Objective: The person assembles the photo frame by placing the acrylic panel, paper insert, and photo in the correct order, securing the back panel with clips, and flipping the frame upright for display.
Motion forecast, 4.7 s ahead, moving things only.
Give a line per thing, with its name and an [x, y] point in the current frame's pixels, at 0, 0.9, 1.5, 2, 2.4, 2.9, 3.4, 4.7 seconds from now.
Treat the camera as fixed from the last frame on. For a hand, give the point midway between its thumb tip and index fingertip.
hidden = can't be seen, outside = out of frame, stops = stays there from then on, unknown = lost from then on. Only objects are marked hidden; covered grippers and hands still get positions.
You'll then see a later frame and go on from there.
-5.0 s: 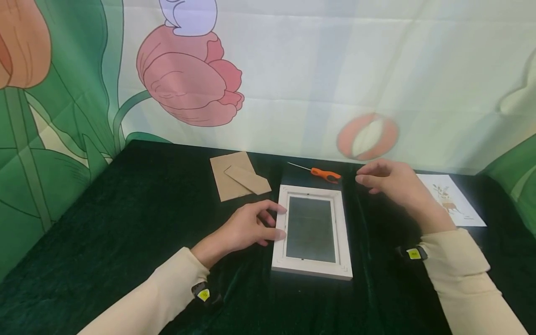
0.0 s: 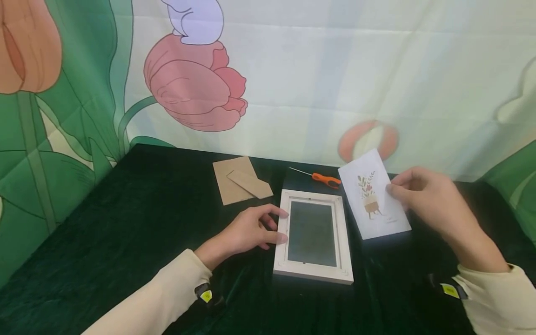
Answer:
white paper print with potted plant illustration: [373, 195] [355, 216] [346, 223] [348, 221] [342, 222] [333, 223] [325, 227] [316, 243]
right hand: [381, 184] [358, 198] [347, 208] [346, 206] [341, 209] [333, 212] [325, 218] [299, 217]

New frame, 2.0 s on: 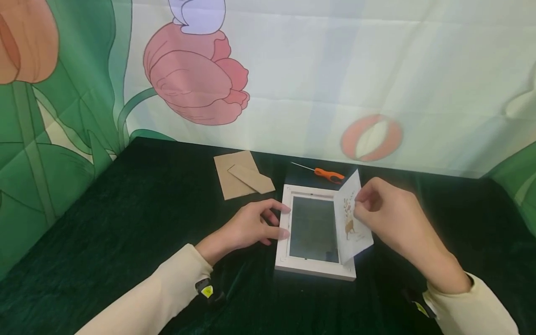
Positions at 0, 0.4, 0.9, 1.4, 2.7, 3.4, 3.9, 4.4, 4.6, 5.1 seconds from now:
white paper print with potted plant illustration: [352, 217] [345, 218] [337, 219] [328, 224] [318, 239] [316, 232] stops
right hand: [350, 202] [344, 205] [337, 208] [328, 215] [302, 213] [294, 217] [291, 220] [290, 219] [290, 218] [298, 211]

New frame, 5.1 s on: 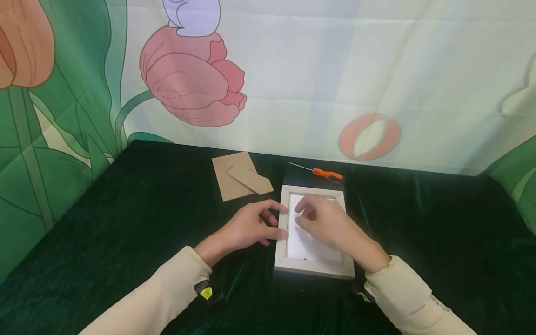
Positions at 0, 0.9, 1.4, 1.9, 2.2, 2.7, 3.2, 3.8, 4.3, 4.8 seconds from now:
right hand: [296, 211] [334, 191] [331, 196] stops

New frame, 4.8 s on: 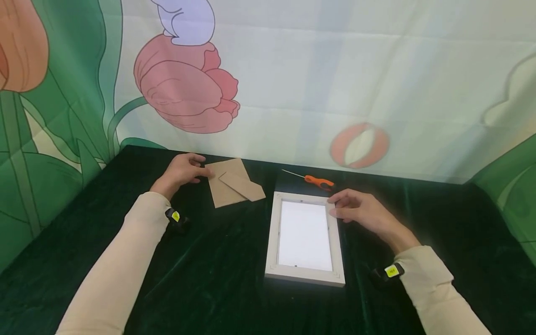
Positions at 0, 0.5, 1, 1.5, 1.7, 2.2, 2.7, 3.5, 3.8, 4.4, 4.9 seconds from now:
brown frame back panel with stand: [229, 182] [230, 182] [230, 183] [231, 177] [229, 173] [239, 165] [257, 168] [287, 184] [294, 189] [300, 200] [304, 209]
left hand: [214, 167] [216, 169] [214, 171] [211, 158] [210, 151] [216, 140] [233, 141] [261, 155] [267, 159] [276, 169] [280, 175]

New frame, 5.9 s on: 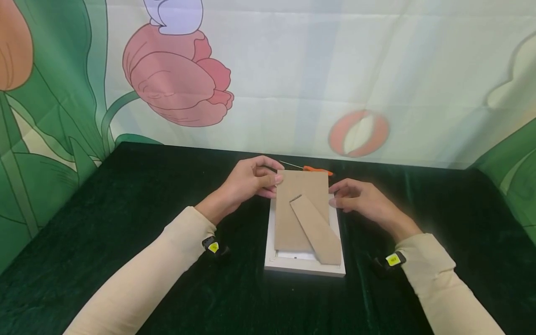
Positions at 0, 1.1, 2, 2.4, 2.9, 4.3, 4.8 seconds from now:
brown frame back panel with stand: [303, 210] [305, 216] [305, 218] [305, 219] stops
left hand: [281, 173] [285, 178] [285, 182] [285, 182] [285, 185] [286, 190] [285, 191]

